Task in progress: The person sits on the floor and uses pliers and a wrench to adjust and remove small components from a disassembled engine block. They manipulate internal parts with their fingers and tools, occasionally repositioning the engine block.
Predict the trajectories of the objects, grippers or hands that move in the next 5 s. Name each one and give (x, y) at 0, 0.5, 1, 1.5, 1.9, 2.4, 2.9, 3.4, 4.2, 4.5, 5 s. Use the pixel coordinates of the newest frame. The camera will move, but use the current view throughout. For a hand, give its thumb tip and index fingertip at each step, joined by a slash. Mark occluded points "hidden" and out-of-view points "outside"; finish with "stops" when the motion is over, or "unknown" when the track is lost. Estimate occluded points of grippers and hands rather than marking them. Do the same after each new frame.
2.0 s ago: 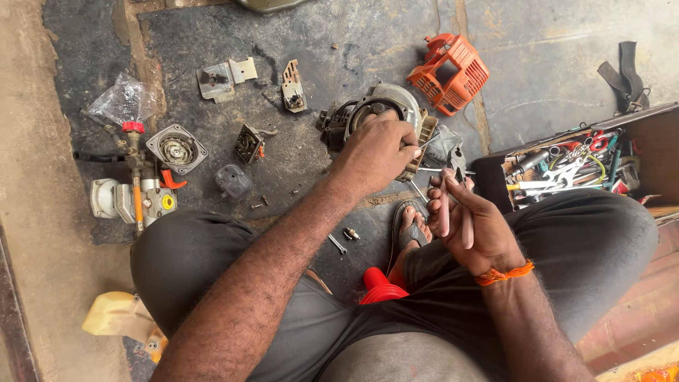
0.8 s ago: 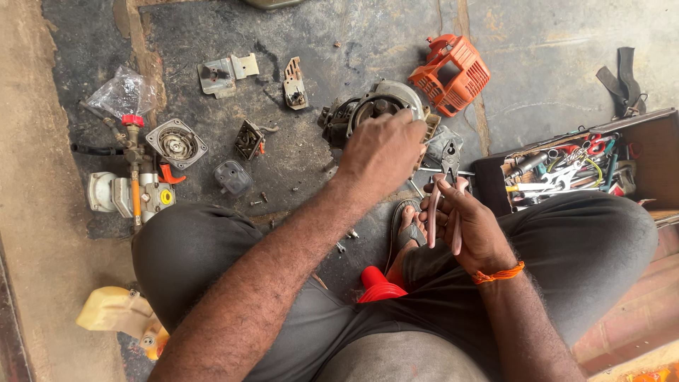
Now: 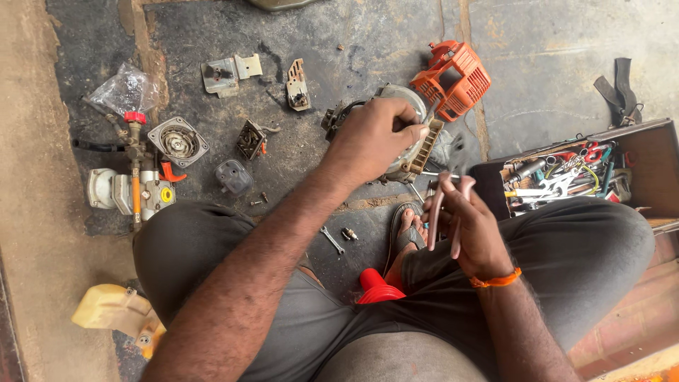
pink-handled pliers: (450, 204) (496, 136) (471, 85) (501, 125) (502, 127) (497, 128) (496, 130) (423, 245) (406, 219) (403, 216) (415, 213)
small L-shaped hex wrench: hidden (425, 165) (413, 137) (407, 148) (405, 152) (400, 156) (400, 158) (402, 157) (399, 156) hidden hidden
left hand: (423, 133)/(414, 130) (412, 142)/(412, 137) (410, 150)/(407, 137) (411, 149)/(414, 137) (407, 151)/(410, 143) (403, 157)/(406, 147) (400, 161)/(404, 153) (401, 163)/(402, 152) (397, 162)/(395, 150) (389, 172)/(391, 142) (421, 154)/(362, 87)
right hand: (451, 185)/(438, 186) (436, 176)/(449, 160) (432, 136)/(441, 119) (500, 118)/(486, 117) (504, 121)/(487, 123) (497, 121)/(479, 126) (496, 124)/(478, 127) (432, 248)/(412, 231) (416, 221)/(387, 215) (416, 216)/(385, 213) (424, 207)/(392, 212)

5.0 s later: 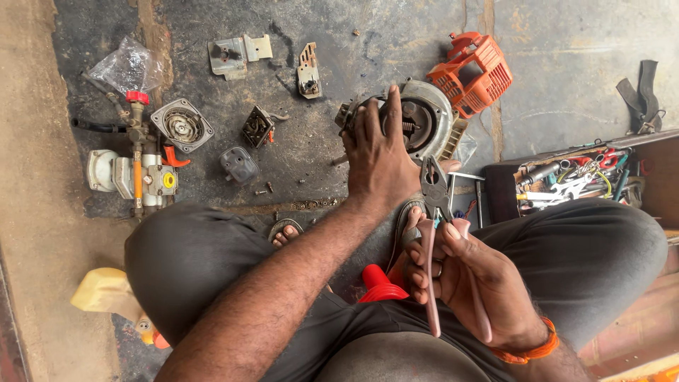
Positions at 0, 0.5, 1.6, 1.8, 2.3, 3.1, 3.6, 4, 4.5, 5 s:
pink-handled pliers: (443, 231) (460, 219) (554, 123) (531, 114) (475, 118) (463, 128) (518, 121) (483, 130) (478, 121) (483, 112)
grey metal engine block: (406, 128) (408, 121) (437, 144) (437, 144) (423, 142) (410, 127) (429, 138) (430, 136) (421, 133) (421, 134)
left hand: (446, 162)/(390, 87) (440, 160)/(395, 81) (445, 177)/(393, 87) (399, 109)/(349, 105) (402, 109)/(379, 126) (392, 80)/(337, 79) (421, 129)/(417, 107) (428, 123)/(412, 113) (437, 121)/(419, 117) (440, 119)/(420, 116)
right hand: (454, 226)/(417, 228) (475, 220)/(451, 230) (563, 107)/(531, 127) (517, 101)/(504, 113) (465, 115)/(457, 125) (460, 111)/(449, 131) (520, 107)/(496, 124) (473, 128)/(461, 141) (459, 129)/(459, 130) (458, 129)/(463, 123)

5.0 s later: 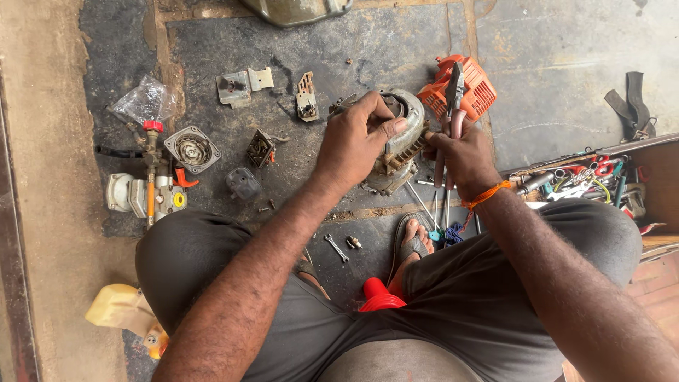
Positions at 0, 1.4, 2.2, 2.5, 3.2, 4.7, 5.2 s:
pink-handled pliers: (451, 119) (432, 154) (436, 144) (433, 149) (431, 150) (442, 222) (442, 222)
grey metal engine block: (390, 138) (388, 148) (382, 147) stops
left hand: (403, 123)/(386, 122) (393, 112)/(379, 103) (367, 134)/(371, 115) (363, 131)/(368, 119) (371, 145)/(365, 122) (370, 132)/(364, 120) (367, 135)/(354, 136)
right hand: (429, 135)/(434, 129) (418, 164)/(417, 167) (423, 152)/(420, 157) (423, 153)/(418, 159) (423, 153)/(417, 160) (451, 271)/(447, 268) (589, 101)/(564, 88)

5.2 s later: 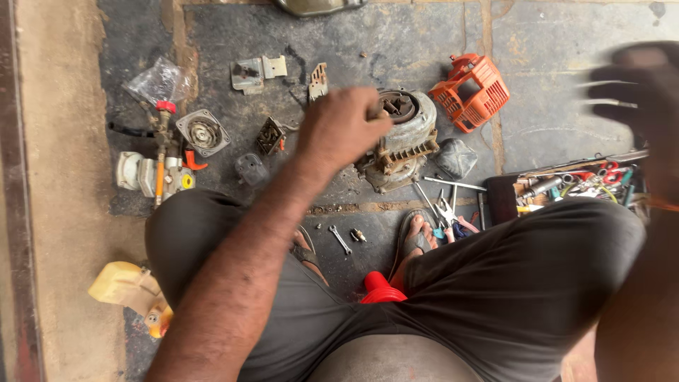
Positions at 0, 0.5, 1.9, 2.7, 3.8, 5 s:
small L-shaped hex wrench: hidden (392, 124) (381, 107) hidden hidden (373, 118)
left hand: (384, 119)/(371, 120) (381, 128)/(384, 103) (384, 112)/(378, 101) (388, 112)/(373, 110) (386, 98)/(372, 96) (370, 122)/(378, 104)
right hand: (612, 92)/(586, 80) (392, 136)/(399, 118) (380, 134)/(386, 123) stops

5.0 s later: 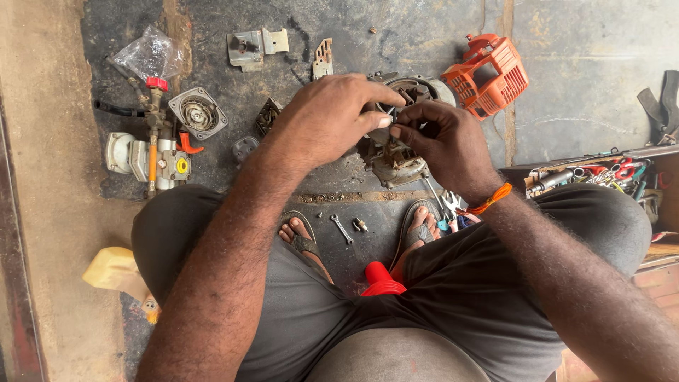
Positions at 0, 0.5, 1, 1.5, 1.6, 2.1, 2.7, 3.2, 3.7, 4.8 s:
small L-shaped hex wrench: (390, 117) (393, 115) (397, 113) (405, 101) (406, 99) (400, 106) (393, 114) (402, 119) hidden (395, 114)
left hand: (388, 123)/(396, 102) (411, 89)/(395, 93) (393, 112)/(407, 90) (406, 105)/(389, 103) (405, 104)/(387, 104) (404, 103)/(385, 110) (388, 115)/(391, 102) (398, 116)/(397, 108) (406, 100)/(400, 86) (394, 113)/(404, 98)

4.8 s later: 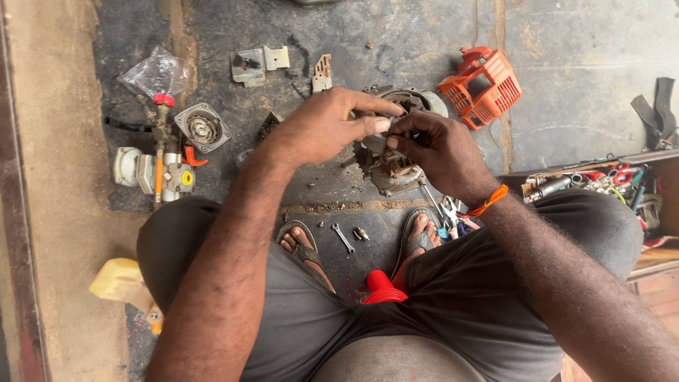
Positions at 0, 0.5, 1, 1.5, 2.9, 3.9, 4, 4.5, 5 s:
left hand: (388, 124)/(398, 110) (407, 114)/(391, 110) (389, 120)/(407, 102) (389, 118)/(405, 104) (400, 122)/(396, 115) (401, 114)/(393, 104) (395, 117)/(395, 103) (418, 108)/(400, 110) (396, 124)/(392, 119)

